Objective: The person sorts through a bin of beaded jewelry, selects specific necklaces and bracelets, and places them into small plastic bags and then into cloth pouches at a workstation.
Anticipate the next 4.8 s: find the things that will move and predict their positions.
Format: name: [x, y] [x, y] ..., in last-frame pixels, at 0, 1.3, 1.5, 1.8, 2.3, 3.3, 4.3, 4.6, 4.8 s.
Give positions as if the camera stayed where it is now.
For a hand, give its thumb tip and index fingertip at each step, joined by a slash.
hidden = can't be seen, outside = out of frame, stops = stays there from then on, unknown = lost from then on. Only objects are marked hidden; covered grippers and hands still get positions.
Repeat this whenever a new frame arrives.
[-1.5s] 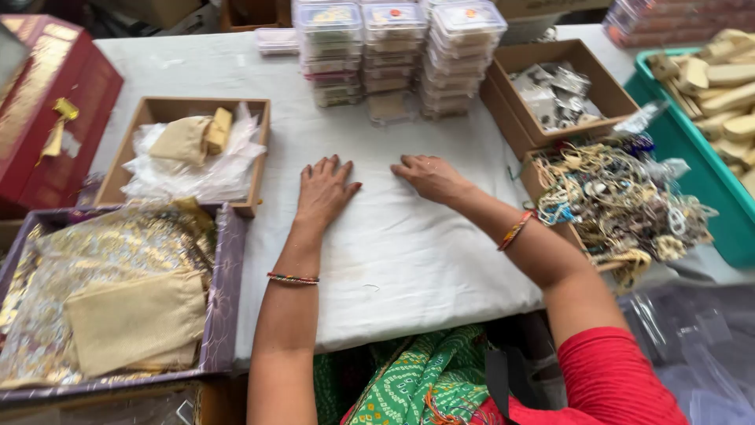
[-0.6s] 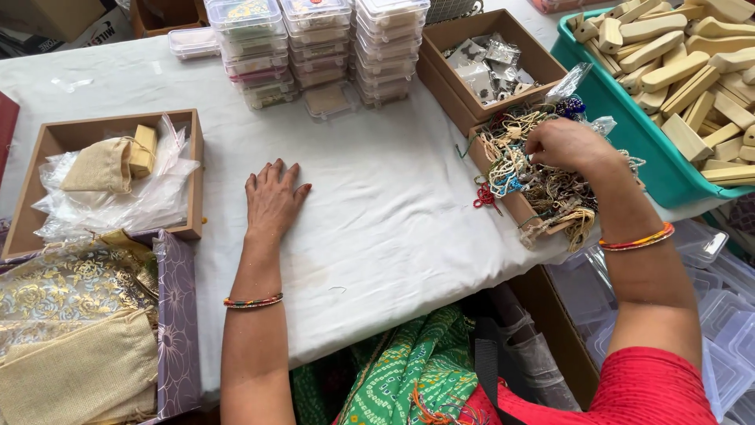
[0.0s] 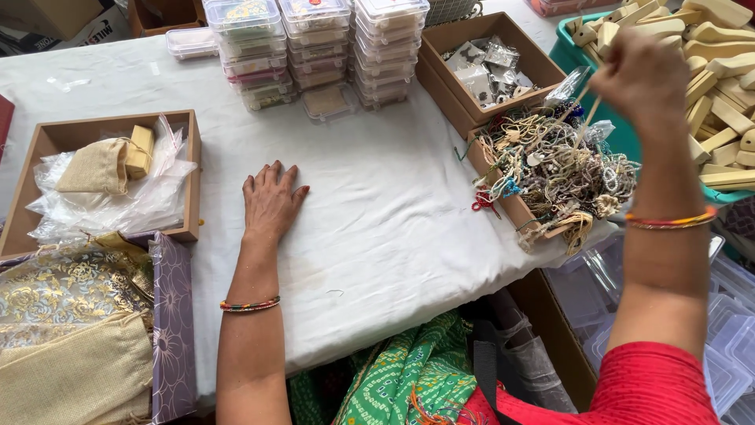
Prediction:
beige beaded strand: [593, 109] [309, 185] [315, 163] [335, 146] [331, 160] [322, 161] [335, 144] [338, 151] [361, 148]
left hand: [307, 188]/[294, 167] [309, 211]/[289, 198] [276, 183]/[268, 180] [257, 177]/[247, 176] [250, 179]/[246, 178] [256, 179]/[260, 180] [250, 171]/[244, 173] [264, 171]/[257, 173] [293, 169]/[290, 171]
right hand: [614, 73]/[617, 69] [329, 175]/[324, 158] [355, 143]/[353, 137] [402, 112]/[401, 106] [409, 129]/[406, 113] [370, 143]/[362, 129] [400, 110]/[403, 108] [372, 122]/[375, 106] [306, 176]/[293, 147]

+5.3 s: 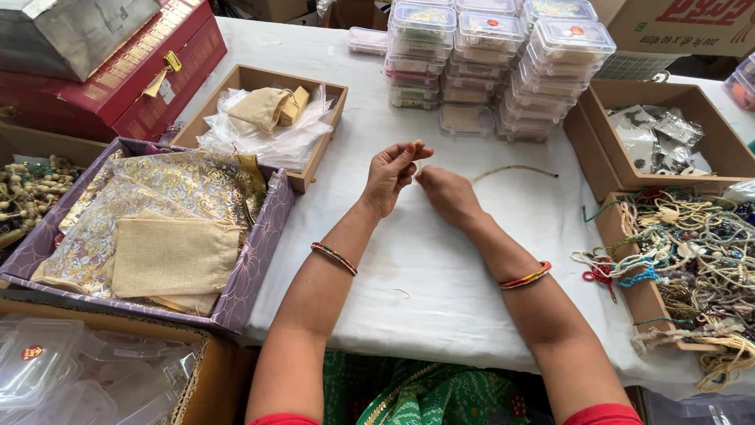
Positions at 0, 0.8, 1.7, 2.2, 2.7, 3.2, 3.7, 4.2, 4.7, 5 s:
beige beaded strand: [486, 174] [484, 180] [480, 184] [437, 173] [408, 155] [431, 168] [426, 167] [423, 153] [438, 155] [431, 154]
left hand: [413, 145]/[421, 145] [412, 160]/[417, 154] [412, 151]/[418, 143] [429, 173]/[437, 173] [409, 152]/[412, 146] [422, 168]/[432, 171] [422, 156]/[430, 167] [422, 155]/[430, 153] [393, 144]/[395, 145] [369, 136]/[372, 137]
right hand: [421, 174]/[422, 173] [420, 172]/[421, 168] [421, 172]/[420, 171] [440, 155]/[446, 161] [410, 184]/[414, 183] [439, 153]/[443, 153] [435, 154]/[442, 159] [433, 155]/[444, 162] [502, 135]/[504, 133] [550, 153]/[557, 145]

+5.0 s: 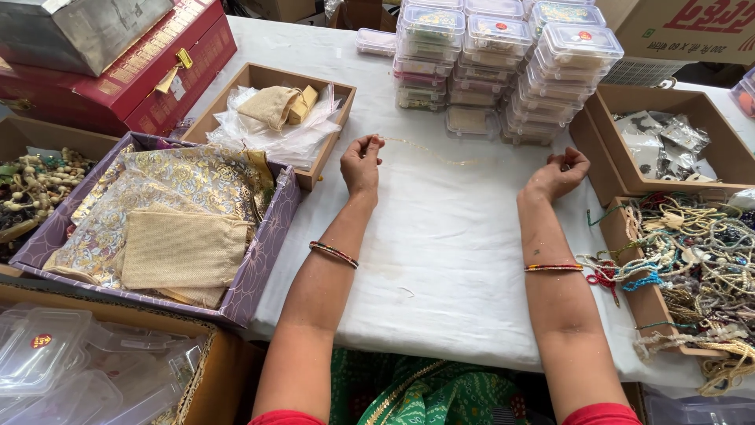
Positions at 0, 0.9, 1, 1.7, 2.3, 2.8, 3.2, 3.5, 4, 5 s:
beige beaded strand: [439, 156] [499, 170] [500, 169] [502, 174] [428, 170] [409, 159] [432, 163] [419, 156] [431, 174] [428, 172]
left hand: [377, 137]/[381, 138] [419, 161]/[420, 172] [436, 159]/[438, 170] [431, 171]/[436, 183] [423, 163]/[425, 164] [409, 151]/[414, 149] [429, 161]/[441, 165] [415, 151]/[425, 150] [430, 182]/[431, 182] [425, 175]/[427, 178]
right hand: [559, 158]/[566, 150] [444, 160]/[440, 151] [448, 160]/[441, 152] [439, 161]/[446, 162] [429, 171]/[433, 175] [421, 181]/[425, 182] [444, 163]/[443, 165] [424, 180]/[424, 172] [435, 169]/[433, 164] [433, 177]/[434, 173]

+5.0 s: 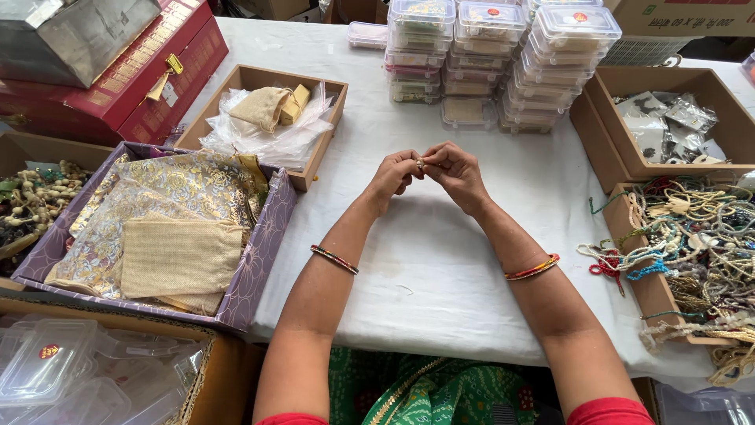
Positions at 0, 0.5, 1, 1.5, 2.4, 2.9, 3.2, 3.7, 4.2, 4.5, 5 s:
beige beaded strand: [420, 163] [422, 160] [423, 159] [416, 162] [421, 165] [425, 168] [423, 170] [423, 171] [416, 178] [425, 172] [429, 179]
left hand: [418, 166]/[420, 170] [418, 161]/[426, 165] [419, 163]/[427, 168] [421, 163]/[423, 151] [421, 162]/[422, 154] [424, 167]/[420, 166] [423, 170]/[419, 167] [421, 163]/[420, 164] [418, 163]/[419, 170] [423, 168]/[423, 170] [427, 173]/[426, 158]
right hand: [425, 168]/[426, 164] [425, 164]/[425, 161] [426, 165]/[427, 160] [423, 164]/[425, 160] [434, 154]/[427, 154] [425, 172]/[428, 163] [424, 171]/[426, 166] [428, 166]/[435, 148] [421, 174]/[424, 168] [430, 158]/[431, 161] [435, 158]/[435, 158]

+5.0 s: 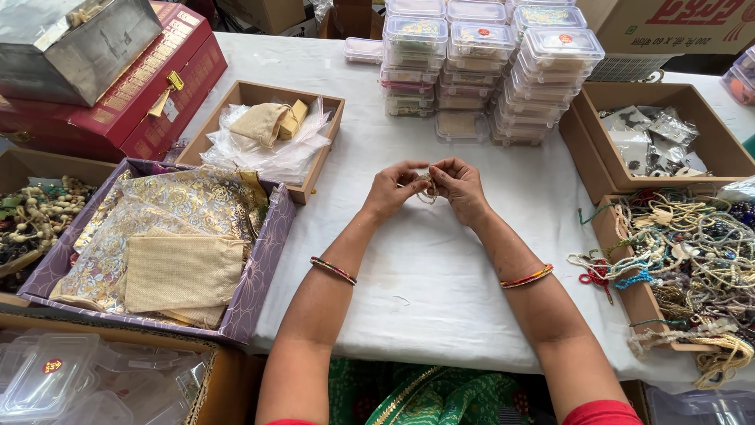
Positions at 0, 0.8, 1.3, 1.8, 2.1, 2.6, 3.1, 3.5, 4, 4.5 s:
beige beaded strand: [429, 188] [424, 191] [424, 190] [423, 196] [423, 194] [424, 190] [436, 180] [436, 181] [434, 186] [444, 175]
small clear plastic bag: hidden hidden hidden hidden [317, 121] [375, 117] [391, 160] [406, 155] [409, 164] [422, 171]
left hand: [427, 182]/[426, 167] [418, 175]/[418, 168] [339, 102]/[339, 102] [333, 125]/[312, 121] [290, 109]/[292, 117] [379, 131]/[376, 134] [418, 174]/[414, 173] [412, 167]/[411, 175] [414, 167]/[413, 168] [411, 178]/[422, 171]
right hand: [435, 167]/[435, 167] [447, 154]/[411, 179] [428, 173]/[414, 176] [421, 179]/[411, 182] [421, 178]/[411, 183] [427, 170]/[414, 177] [443, 163]/[430, 165] [430, 176]/[424, 169] [427, 187]/[426, 180] [427, 178]/[426, 172]

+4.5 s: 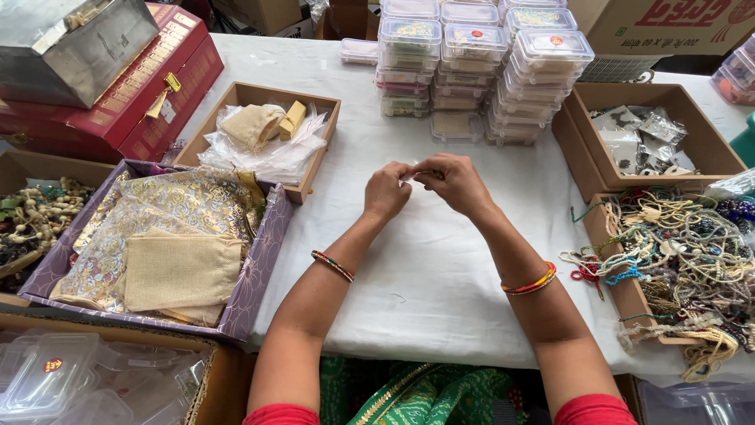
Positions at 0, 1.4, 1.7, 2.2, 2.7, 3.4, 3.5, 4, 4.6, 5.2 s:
beige beaded strand: [431, 175] [415, 199] [414, 201] [407, 206] [412, 201] [417, 189] [416, 189] [427, 192] [418, 172] [410, 188]
small clear plastic bag: [409, 171] [417, 173] [422, 183] [413, 189] [413, 192] [418, 187] [416, 185] [428, 178] [418, 168] [410, 185]
left hand: [400, 178]/[411, 171] [402, 174]/[391, 154] [409, 170]/[400, 148] [399, 179]/[394, 171] [396, 195]/[401, 185] [403, 182]/[401, 176] [405, 184]/[401, 177] [418, 178]/[418, 172] [409, 170]/[407, 164] [404, 177]/[404, 181]
right hand: [414, 178]/[413, 171] [438, 165]/[446, 150] [438, 173]/[447, 151] [420, 183]/[437, 141] [421, 197]/[420, 187] [419, 196]/[416, 173] [421, 192]/[417, 174] [435, 163]/[439, 156] [425, 170]/[426, 164] [414, 185]/[416, 181]

